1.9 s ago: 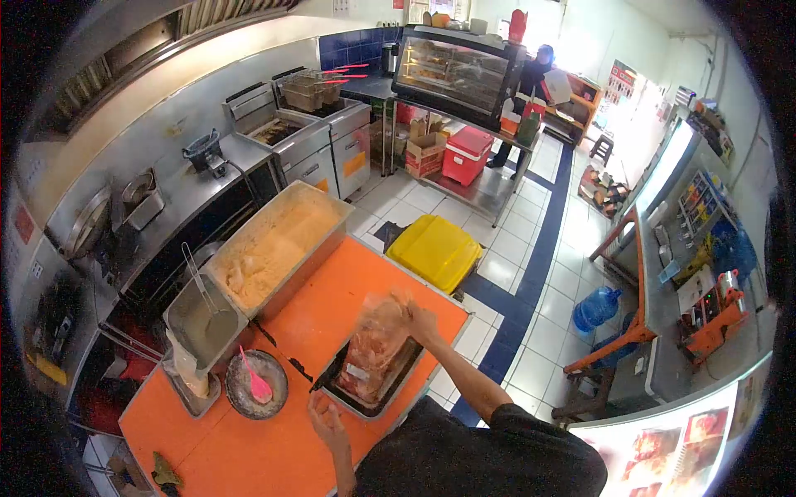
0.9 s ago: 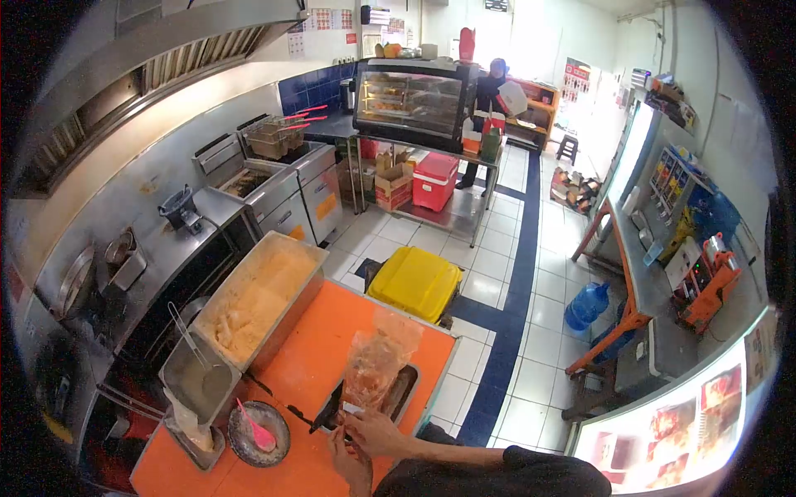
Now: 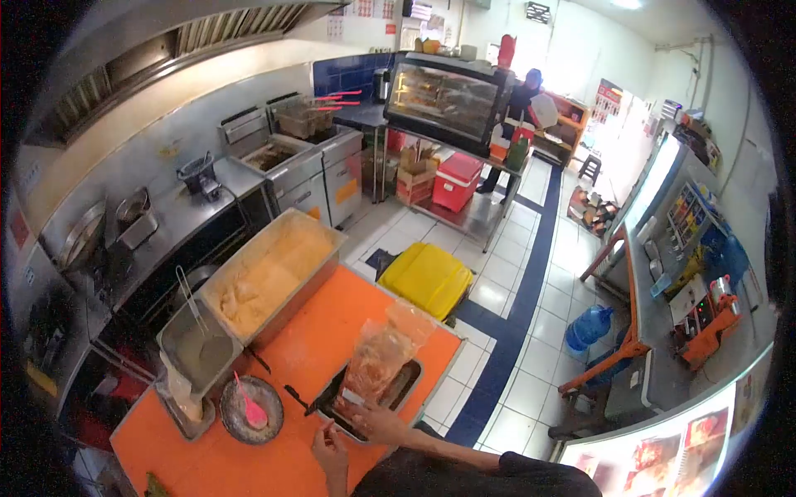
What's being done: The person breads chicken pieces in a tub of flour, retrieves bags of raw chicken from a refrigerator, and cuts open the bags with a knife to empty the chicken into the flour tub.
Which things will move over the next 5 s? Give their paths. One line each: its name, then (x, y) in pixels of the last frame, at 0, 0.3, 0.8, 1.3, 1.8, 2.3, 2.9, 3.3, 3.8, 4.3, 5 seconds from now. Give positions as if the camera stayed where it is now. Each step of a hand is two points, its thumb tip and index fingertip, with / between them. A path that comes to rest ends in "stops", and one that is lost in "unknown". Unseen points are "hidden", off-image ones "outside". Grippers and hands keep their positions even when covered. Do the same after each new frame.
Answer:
clear bag of raw chicken: (377, 364) (377, 364) (377, 364) (378, 372) (366, 375) (363, 374) (339, 372) (338, 359) (260, 279) (253, 253) (255, 226)
left hand: (331, 427)/(332, 423) (328, 430)/(328, 426) (332, 428)/(333, 422) (387, 364)/(370, 347) (370, 370)/(363, 364) (359, 363)/(356, 383) (290, 398)/(292, 391) (317, 372)/(333, 352) (215, 294)/(213, 289) (245, 207)/(243, 224) (252, 180)/(244, 191)
right hand: (357, 425)/(349, 407) (373, 408)/(369, 402) (387, 377)/(391, 370) (376, 337)/(386, 332) (358, 336)/(369, 348) (336, 333)/(351, 346) (319, 298)/(328, 325) (306, 260)/(298, 275) (306, 229)/(299, 229) (283, 273)/(281, 271) (286, 257)/(286, 257)

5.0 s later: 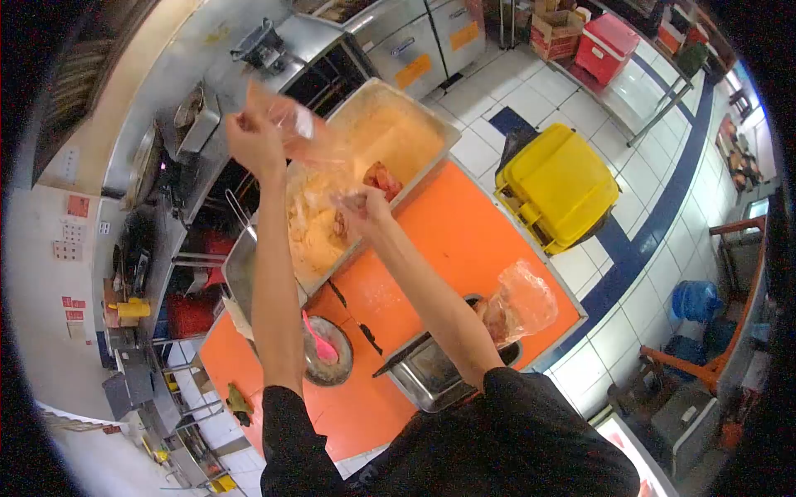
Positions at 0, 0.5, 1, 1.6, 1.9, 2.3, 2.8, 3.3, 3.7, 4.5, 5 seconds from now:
clear bag of raw chicken: (302, 137) (322, 200) (513, 327) (525, 317) (473, 379) (444, 344) (455, 329) (485, 291) (397, 402) (333, 203) (377, 190)
clear bag of raw chicken: (512, 311) (512, 311) (512, 311) (497, 306) (476, 330) (468, 327) (458, 325) (458, 321) (433, 353) (327, 246) (339, 184)
left hand: (251, 99)/(248, 116) (290, 221)/(286, 218) (473, 378)/(472, 365) (487, 333)/(491, 318) (447, 383)/(446, 371) (450, 395)/(445, 375) (449, 401)/(445, 388) (459, 389)/(453, 379) (384, 411)/(395, 393) (282, 326)/(294, 302) (265, 143)/(259, 154)
right hand: (352, 187)/(351, 188) (389, 188)/(374, 192) (515, 319)/(517, 300) (523, 304)/(514, 293) (467, 362)/(459, 359) (450, 348)/(440, 333) (459, 329)/(447, 327) (491, 267)/(477, 267) (413, 409)/(402, 396) (333, 179)/(308, 166) (387, 172)/(371, 165)

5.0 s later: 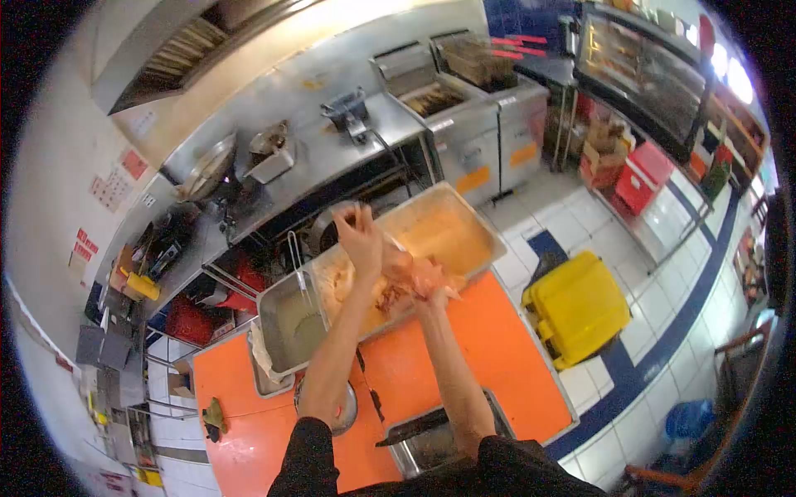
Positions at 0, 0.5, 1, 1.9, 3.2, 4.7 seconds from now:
clear bag of raw chicken: (432, 277) (444, 268) (437, 239) (618, 438) (721, 420) hidden
clear bag of raw chicken: (396, 263) (412, 256) (401, 254) (595, 455) (709, 411) hidden
left hand: (363, 209)/(353, 215) (380, 195)/(372, 201) (379, 199)/(368, 198) (424, 477)/(425, 473) (619, 300)/(615, 293) (670, 368)/(665, 366)
right hand: (445, 265)/(432, 255) (451, 258)/(429, 251) (446, 232)/(431, 229) (634, 450)/(636, 415) (728, 413)/(722, 412) outside

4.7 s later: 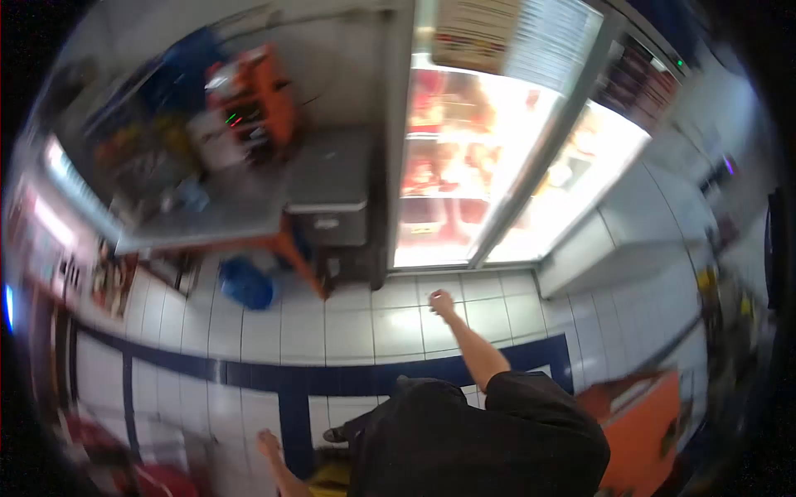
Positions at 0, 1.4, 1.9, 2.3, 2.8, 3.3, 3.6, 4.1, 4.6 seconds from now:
clear bag of raw chicken: hidden hidden hidden (495, 177) (495, 177) (495, 177) (502, 184) (486, 169) (534, 219)
glass refrigerator door: (466, 149) (482, 117) (474, 161) (336, 322) stops
left hand: (265, 430)/(269, 434) (481, 277)/(477, 279) (543, 255)/(541, 256) (493, 185)/(491, 185) (490, 163)/(484, 163) (489, 164)/(483, 162) (509, 189)/(498, 177) (491, 165)/(483, 160) (543, 224)/(533, 216)
right hand: (429, 297)/(430, 299) (546, 159)/(545, 156) (588, 212)/(582, 205) (610, 289)/(610, 293) (563, 305)/(561, 309) (546, 291)/(545, 295) (546, 296)/(544, 299) (552, 302)/(551, 306) (570, 236)/(569, 233)

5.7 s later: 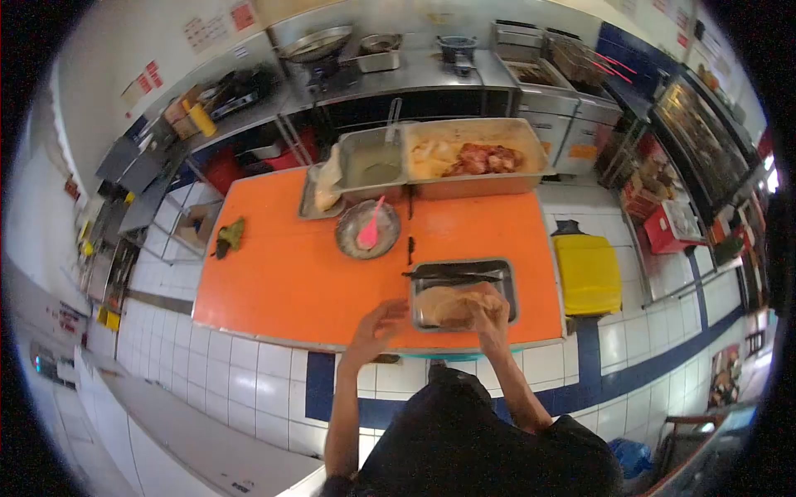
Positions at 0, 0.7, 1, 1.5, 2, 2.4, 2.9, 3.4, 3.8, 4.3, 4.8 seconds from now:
clear bag of raw chicken: (453, 306) (494, 270) (492, 267) (488, 274) (475, 278) (472, 281) (479, 286) (486, 290) (485, 295) (501, 238) (494, 153)
black kitchen knife: (450, 276) (457, 279) (448, 269) (481, 263) (480, 242) (432, 225) (439, 291) stops
left hand: (404, 329)/(403, 305) (438, 295)/(441, 280) (425, 307)/(427, 288) (460, 296)/(464, 276) (449, 275)/(457, 256) (412, 252)/(411, 239) (426, 316)/(427, 303) (488, 299)/(492, 288) (493, 292)/(492, 285) (534, 206)/(517, 211) (499, 175)/(488, 153)
right hand: (467, 303)/(465, 296) (517, 258)/(520, 252) (513, 248)/(516, 247) (500, 262)/(501, 260) (478, 272)/(489, 266) (483, 290)/(486, 287) (501, 277)/(506, 283) (508, 277)/(506, 289) (530, 259)/(523, 268) (499, 259)/(512, 232) (499, 171)/(504, 149)

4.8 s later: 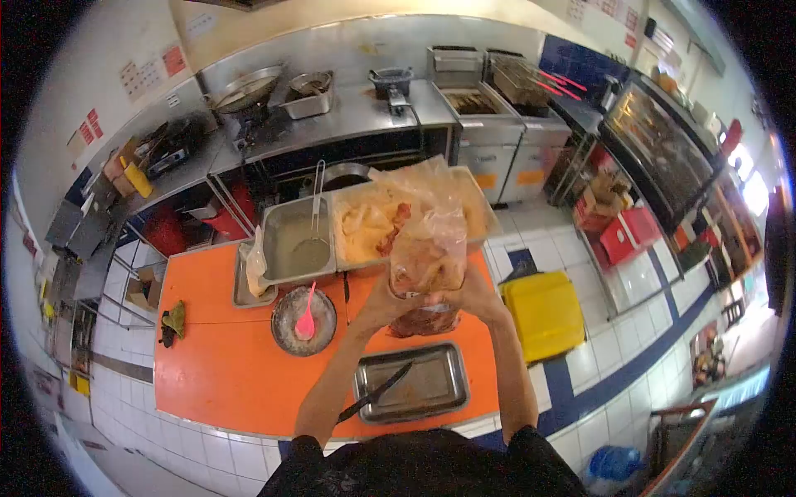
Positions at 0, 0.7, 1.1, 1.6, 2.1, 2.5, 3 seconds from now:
clear bag of raw chicken: (427, 258) (427, 224) (429, 216) (417, 221) (418, 211) (403, 252) (419, 346)
left hand: (431, 300)/(418, 262) (414, 209)/(414, 211) (410, 198)/(418, 209) (398, 191)/(405, 202) (395, 182)/(397, 197) (386, 250)/(387, 264) (398, 374)/(398, 382)
right hand: (431, 295)/(437, 255) (429, 203)/(431, 212) (430, 192)/(433, 199) (444, 209)/(442, 211) (435, 185)/(439, 183) (440, 224)/(440, 216) (480, 394)/(476, 390)

